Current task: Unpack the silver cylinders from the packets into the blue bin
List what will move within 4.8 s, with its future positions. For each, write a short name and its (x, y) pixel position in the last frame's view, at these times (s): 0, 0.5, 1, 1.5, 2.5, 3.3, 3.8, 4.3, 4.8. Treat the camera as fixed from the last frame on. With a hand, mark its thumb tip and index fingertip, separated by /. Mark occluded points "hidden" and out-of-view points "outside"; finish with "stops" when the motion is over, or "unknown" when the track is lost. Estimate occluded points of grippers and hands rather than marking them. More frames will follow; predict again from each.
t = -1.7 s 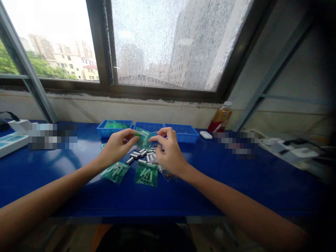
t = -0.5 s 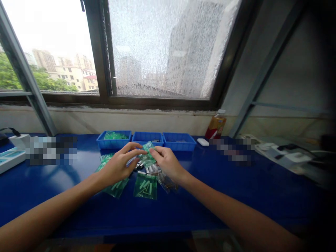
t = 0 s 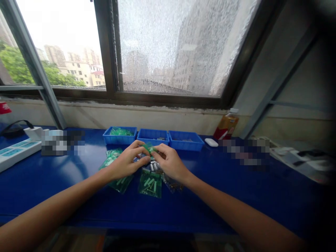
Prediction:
green plastic packet: (149, 149) (147, 150) (148, 151) (135, 137) (116, 133) hidden hidden hidden hidden
green plastic packet: (150, 184) (150, 184) (150, 184) (150, 184) (150, 184) (148, 148) (150, 152) (154, 150) (148, 150)
left hand: (150, 158)/(151, 158) (150, 159)/(149, 163) (143, 145)/(149, 156) (132, 137)/(132, 134) (135, 145)/(139, 137) (147, 149)/(143, 150) (147, 146)/(148, 161) (146, 154)/(150, 153) (146, 146)/(145, 150)
right hand: (152, 152)/(149, 154) (150, 154)/(150, 160) (152, 153)/(147, 152) (150, 159)/(147, 152) (149, 187)/(141, 167) (152, 158)/(151, 157) (156, 157)/(147, 150) (158, 147)/(153, 160) (159, 157)/(148, 150)

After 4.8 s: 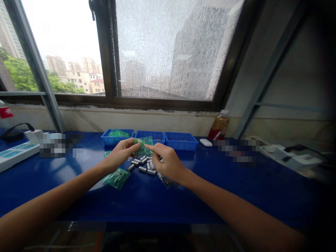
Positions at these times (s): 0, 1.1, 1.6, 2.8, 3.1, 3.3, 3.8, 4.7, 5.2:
green plastic packet: (144, 146) (143, 141) (151, 145) (146, 157) (139, 147) (120, 131) (123, 134) hidden hidden
green plastic packet: (117, 178) (117, 178) (117, 178) (117, 178) (117, 178) (117, 178) (117, 178) (122, 202) (153, 144)
left hand: (142, 143)/(141, 147) (140, 147)/(141, 149) (144, 151)/(147, 150) (144, 152)/(147, 151) (135, 140)/(135, 142) (114, 127)/(114, 127) (118, 134)/(121, 131) (132, 143)/(134, 138) (134, 137)/(136, 154)
right hand: (154, 153)/(144, 147) (149, 150)/(146, 144) (151, 149)/(146, 147) (155, 151)/(154, 153) (151, 154)/(148, 155) (149, 157)/(148, 160) (141, 171)/(142, 169) (130, 234)/(124, 203) (154, 145)/(152, 146)

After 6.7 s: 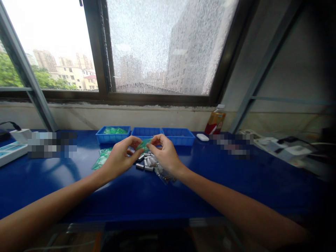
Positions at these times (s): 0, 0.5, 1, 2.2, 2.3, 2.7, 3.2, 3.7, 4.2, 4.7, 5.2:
green plastic packet: (145, 145) (145, 144) (141, 144) (136, 137) (137, 139) (142, 146) (146, 143) (144, 143) (148, 142) (142, 152) (146, 148)
left hand: (143, 150)/(141, 145) (137, 151)/(146, 149) (138, 140)/(138, 147) (135, 140)/(134, 138) (134, 141)/(135, 138) (129, 145)/(140, 145) (139, 143)/(143, 149) (136, 145)/(139, 143) (139, 150)/(144, 149) (142, 145)/(140, 156) (140, 152)/(142, 150)
right hand: (148, 144)/(152, 143) (149, 138)/(147, 147) (145, 151)/(144, 151) (146, 154)/(150, 154) (144, 154)/(150, 155) (147, 150)/(147, 148) (152, 147)/(151, 147) (143, 147)/(146, 153) (148, 148)/(154, 153) (149, 158)/(151, 163) (148, 142)/(149, 155)

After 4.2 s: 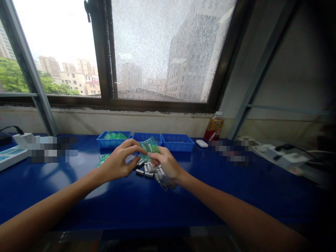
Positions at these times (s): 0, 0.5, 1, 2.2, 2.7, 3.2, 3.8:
green plastic packet: (149, 148) (143, 158) (147, 154) (120, 136) hidden hidden hidden
green plastic packet: (104, 157) (104, 157) (104, 157) (104, 157) (111, 159) (128, 147) (140, 152)
left hand: (140, 156)/(145, 155) (143, 151)/(141, 162) (140, 158)/(143, 156) (119, 135)/(116, 135) (116, 157)/(110, 156) (132, 146)/(131, 145) (138, 143)/(142, 159)
right hand: (148, 154)/(154, 159) (149, 164)/(151, 168) (149, 148)/(149, 161) (149, 162)/(147, 165) (144, 168)/(141, 172) (140, 166)/(144, 169) (148, 154)/(144, 155)

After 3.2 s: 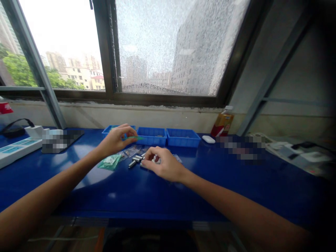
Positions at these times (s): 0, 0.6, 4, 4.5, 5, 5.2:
green plastic packet: (132, 139) (144, 145) (150, 142) (159, 133) (156, 129) (154, 123)
left hand: (136, 140)/(135, 139) (142, 136)/(146, 153) (139, 147)/(147, 147) unknown
right hand: (144, 160)/(148, 163) (152, 148)/(148, 149) (174, 142)/(170, 135) (161, 137)/(164, 137) (162, 138)/(161, 138) (161, 138)/(156, 138)

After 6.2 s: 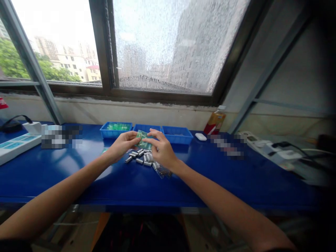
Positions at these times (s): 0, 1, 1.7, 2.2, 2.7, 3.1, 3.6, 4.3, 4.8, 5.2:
green plastic packet: (144, 141) (122, 122) (126, 127) hidden hidden hidden hidden hidden hidden hidden
green plastic packet: (106, 150) (106, 150) (106, 150) (114, 148) (153, 137) (145, 146) (143, 146) (148, 138) (150, 137) (143, 143)
left hand: (142, 139)/(142, 138) (124, 122)/(124, 120) (126, 129)/(126, 129) (114, 149)/(114, 145) (145, 144)/(146, 148) (145, 138)/(144, 147) (145, 142)/(142, 146) (143, 136)/(146, 144) (140, 138)/(145, 136) (142, 134)/(145, 145)
right hand: (153, 144)/(142, 141) (149, 144)/(143, 137) (146, 148)/(143, 142) (143, 151)/(141, 148) (151, 139)/(155, 138) (148, 148)/(150, 149) (150, 148)/(146, 150) (150, 141)/(145, 138) (153, 134)/(147, 139) (151, 144)/(143, 141)

